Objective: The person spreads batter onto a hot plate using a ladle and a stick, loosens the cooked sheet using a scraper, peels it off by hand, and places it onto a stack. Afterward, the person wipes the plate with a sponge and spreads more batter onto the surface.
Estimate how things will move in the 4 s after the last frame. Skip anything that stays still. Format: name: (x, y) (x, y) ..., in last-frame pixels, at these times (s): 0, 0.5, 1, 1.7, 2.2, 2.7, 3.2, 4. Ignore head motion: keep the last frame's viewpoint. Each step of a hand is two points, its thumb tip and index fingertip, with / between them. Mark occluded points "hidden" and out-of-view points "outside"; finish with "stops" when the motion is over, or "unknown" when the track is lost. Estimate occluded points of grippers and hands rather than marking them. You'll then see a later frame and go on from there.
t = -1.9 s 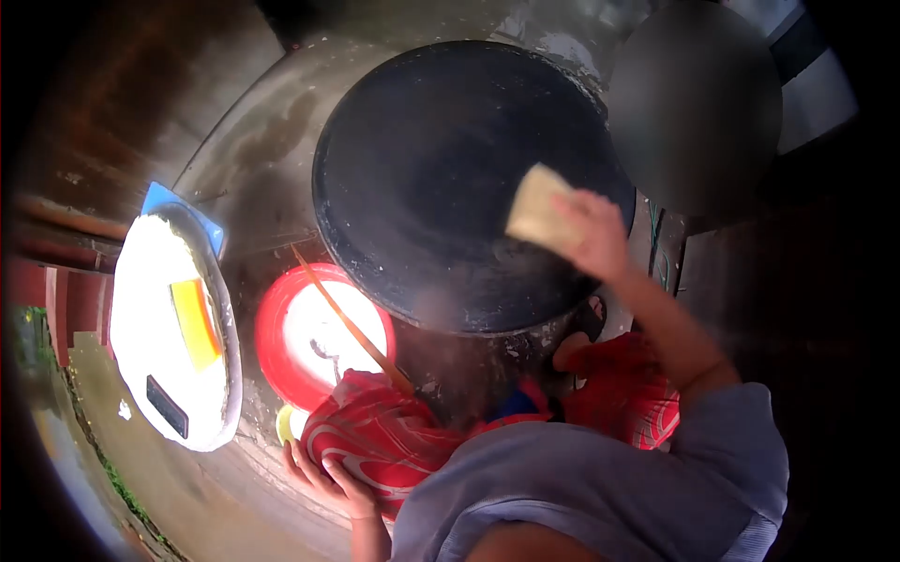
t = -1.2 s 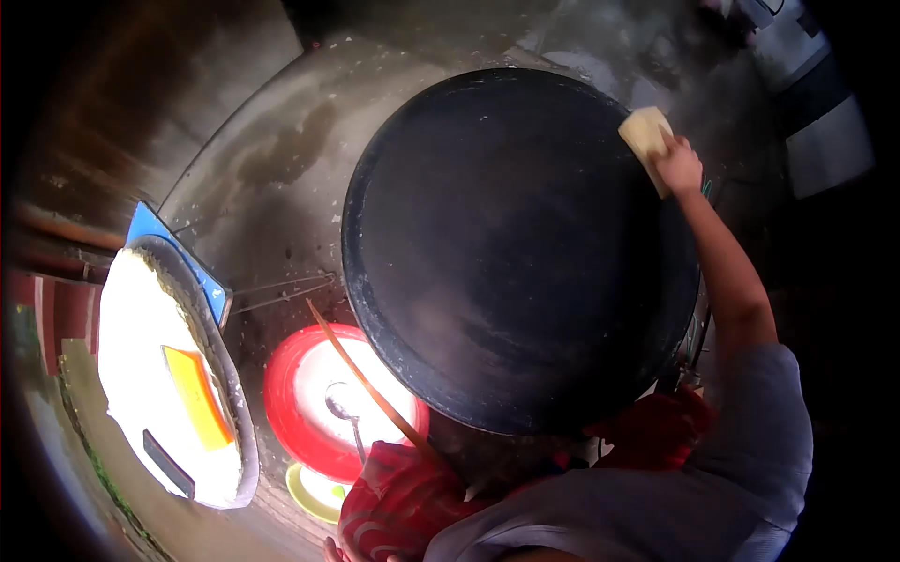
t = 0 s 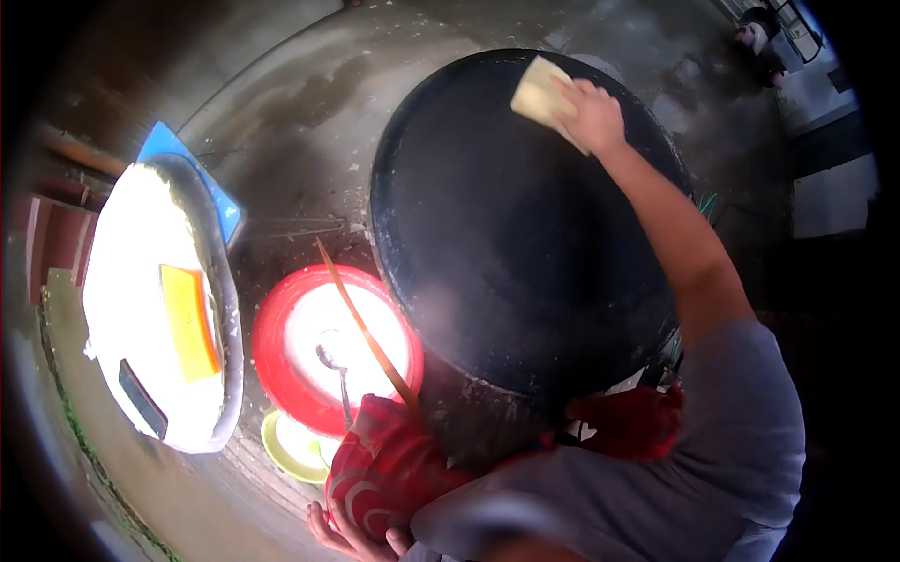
pale yellow sponge: (547, 98) (589, 452) (731, 430) hidden hidden hidden hidden hidden
long flat wooden stick: (368, 334) (368, 334) (368, 334) (368, 334) (375, 330) (431, 349) (493, 370) (471, 390)
metal ladle: (342, 377) (342, 377) (342, 377) (342, 377) (342, 377) (345, 395) (334, 376) (319, 372)
right hand: (561, 115)/(556, 81) (601, 407)/(577, 403) (702, 407)/(722, 397) (705, 451)/(706, 433) (411, 411)/(422, 400) (482, 443)/(477, 436) (561, 455)/(556, 448) (545, 452)/(542, 447)

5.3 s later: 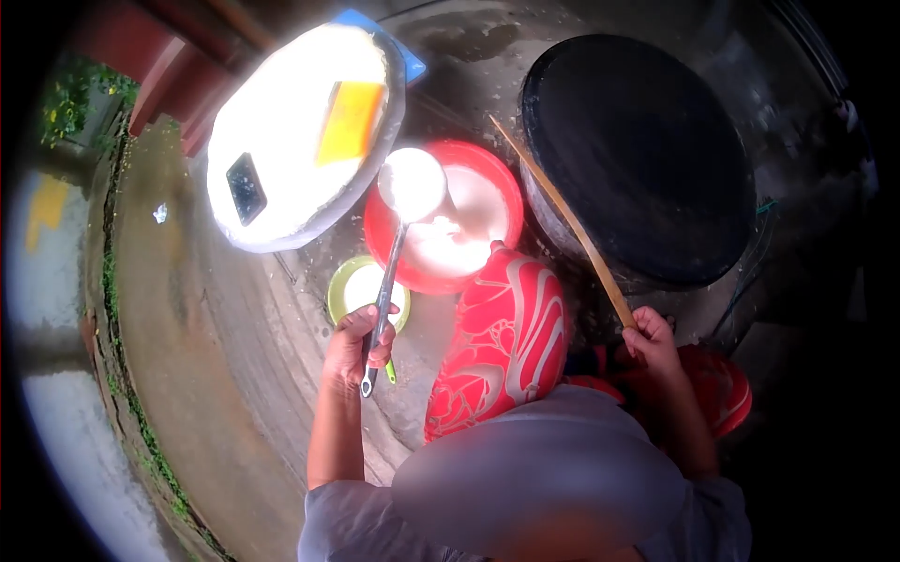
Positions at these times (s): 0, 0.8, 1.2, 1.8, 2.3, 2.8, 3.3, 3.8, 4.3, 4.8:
long flat wooden stick: (574, 222) (600, 237) (611, 202) (660, 151) (645, 143) (652, 138) (621, 113) (651, 104) (608, 94) (673, 94)
metal ladle: (392, 267) (418, 281) (417, 165) (543, 118) (538, 124) (545, 77) (522, 50) (455, 209) (445, 228) (446, 229)
left hand: (373, 309)/(391, 312) (406, 308)/(421, 312) (393, 219)/(429, 212) (557, 138)/(568, 141) (560, 154)/(565, 146) (554, 84)/(570, 90) (534, 65)/(569, 53) (446, 235)/(470, 220) (434, 255)/(457, 241) (434, 253)/(455, 241)
right hand: (627, 331)/(625, 322) (632, 329)/(630, 315) (642, 307)/(641, 290) (675, 245)/(680, 212) (662, 221)/(661, 192) (685, 236)/(684, 201) (644, 185)/(642, 154) (665, 160)/(663, 135) (633, 154)/(631, 126) (670, 146)/(674, 124)

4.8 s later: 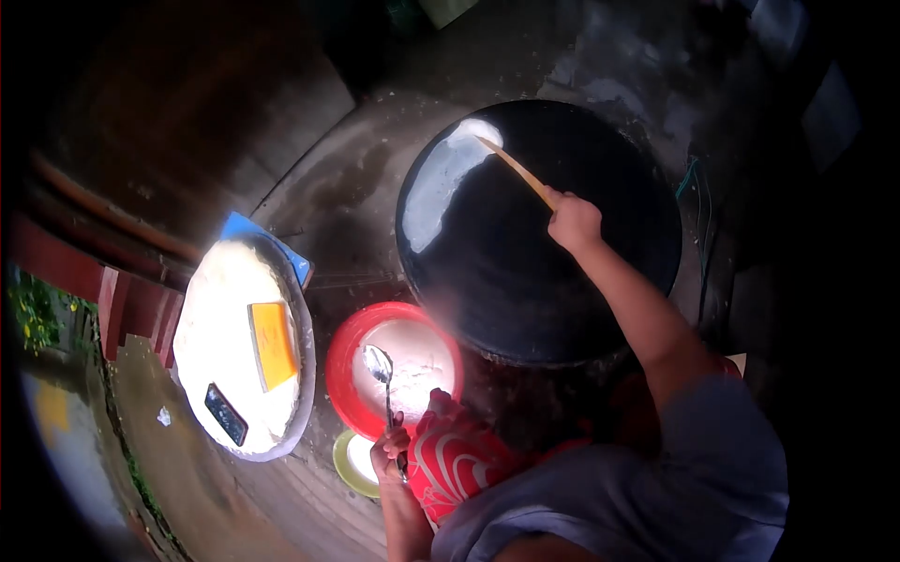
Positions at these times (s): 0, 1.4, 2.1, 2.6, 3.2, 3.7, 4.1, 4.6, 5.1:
long flat wooden stick: (523, 174) (573, 175) (599, 179) (620, 201) (636, 174) (630, 177) (584, 185) (553, 215) (584, 201)
metal ladle: (388, 405) hidden (383, 400) (364, 400) (387, 401) (383, 397) (387, 398) (383, 400) (380, 402)
right hand: (550, 220)/(544, 193) (585, 234)/(593, 198) (606, 248)/(618, 206) (641, 258)/(644, 239) (658, 204)/(648, 192) (656, 216)/(647, 207) (606, 213)/(599, 205) (587, 241)/(578, 231) (616, 238)/(607, 226)

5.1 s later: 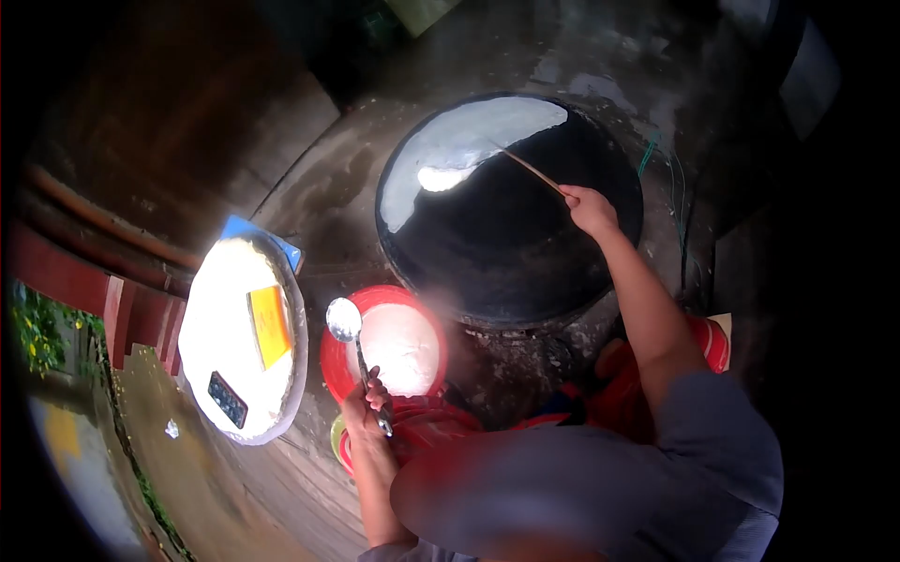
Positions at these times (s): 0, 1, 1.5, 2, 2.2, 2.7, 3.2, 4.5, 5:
long flat wooden stick: (534, 170) (500, 236) (514, 329) (420, 290) (422, 325) (440, 316) (495, 352) (544, 340) (620, 276)
metal ladle: (361, 362) (359, 372) (357, 380) (354, 387) (350, 389) (356, 393) (356, 393) (372, 377) (377, 364)
left hand: (361, 378)/(374, 367) (359, 388)/(373, 379) (355, 396)/(370, 387) (352, 403)/(368, 393) (349, 406)/(366, 396) (352, 406)/(369, 398) (355, 405)/(368, 398) (369, 385)/(384, 380) (374, 376)/(388, 368)
right hand: (567, 199)/(559, 191) (549, 248)/(537, 238) (549, 371)/(545, 346) (429, 321)/(428, 287) (428, 349)/(430, 313) (444, 348)/(449, 308) (493, 388)/(503, 345) (575, 372)/(564, 350) (654, 313)/(645, 292)

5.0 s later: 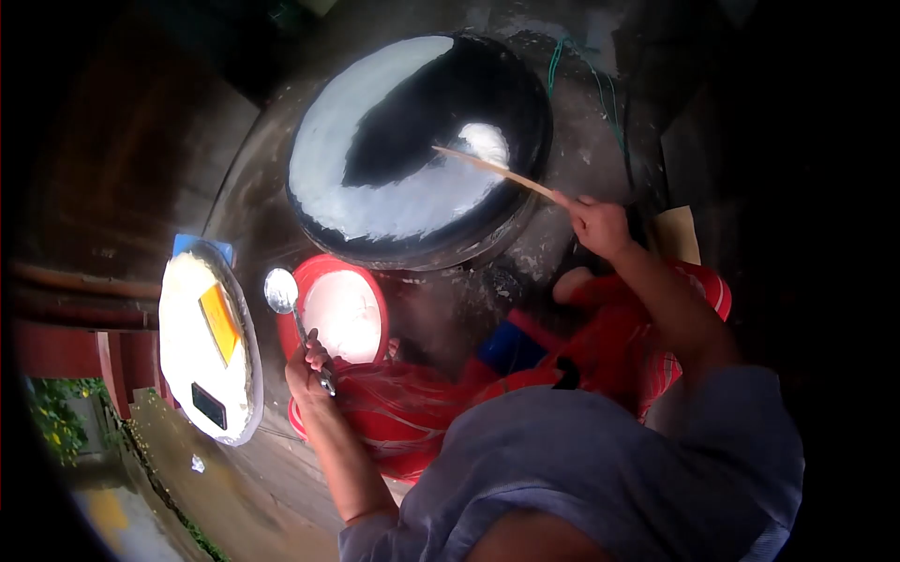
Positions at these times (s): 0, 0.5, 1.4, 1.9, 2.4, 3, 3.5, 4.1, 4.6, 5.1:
long flat wooden stick: (523, 181) (539, 116) (496, 50) (465, 34) (478, 75) (462, 104) (452, 103) (432, 131) (449, 152) (425, 167)
metal ladle: (301, 329) (300, 320) (296, 307) (296, 296) (297, 300) (298, 320) (297, 325) (293, 327) (295, 332) (298, 335)
left hand: (302, 341)/(312, 331) (298, 329)/(307, 322) (295, 320)/(305, 311) (295, 313)/(306, 303) (297, 318)/(309, 307) (299, 339)/(312, 325) (297, 341)/(309, 329) (294, 345)/(306, 331) stops
right hand: (577, 215)/(556, 192) (592, 141)/(571, 122) (532, 65)/(515, 54) (508, 58)/(492, 45) (517, 94)/(506, 88) (496, 128)/(486, 119) (480, 131)/(471, 123) (469, 129)/(458, 127) (470, 160)/(454, 154) (458, 201)/(445, 174)

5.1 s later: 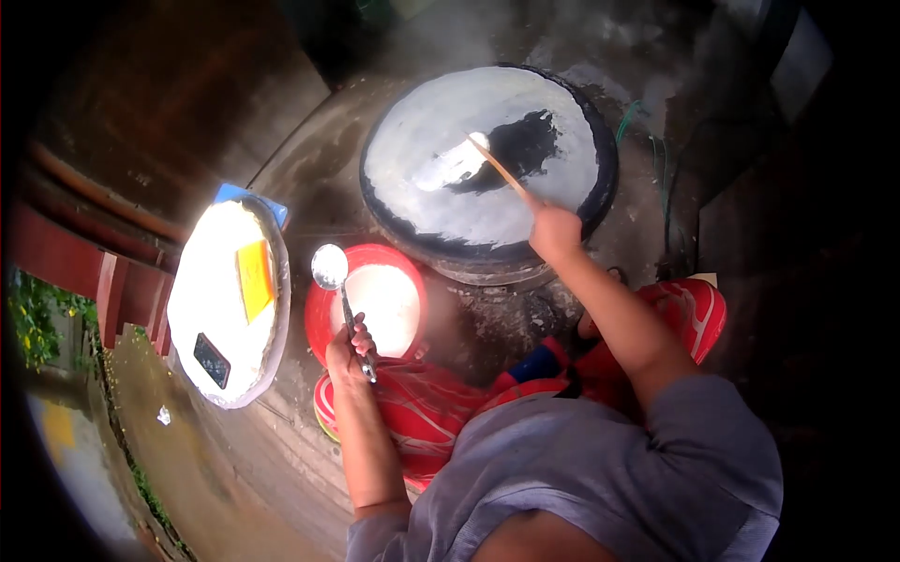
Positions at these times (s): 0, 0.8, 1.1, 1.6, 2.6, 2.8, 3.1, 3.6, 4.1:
long flat wooden stick: (515, 185) (550, 166) (578, 156) (584, 162) (558, 216) (530, 230) (557, 209) (554, 218) (602, 192)
right hand: (537, 223)/(530, 197) (571, 210)/(566, 185) (595, 195)/(593, 177) (607, 180)/(601, 170) (575, 225)/(565, 212) (548, 255)/(535, 228) (576, 248)/(570, 218) (577, 261)/(571, 230) (616, 219)/(613, 208)

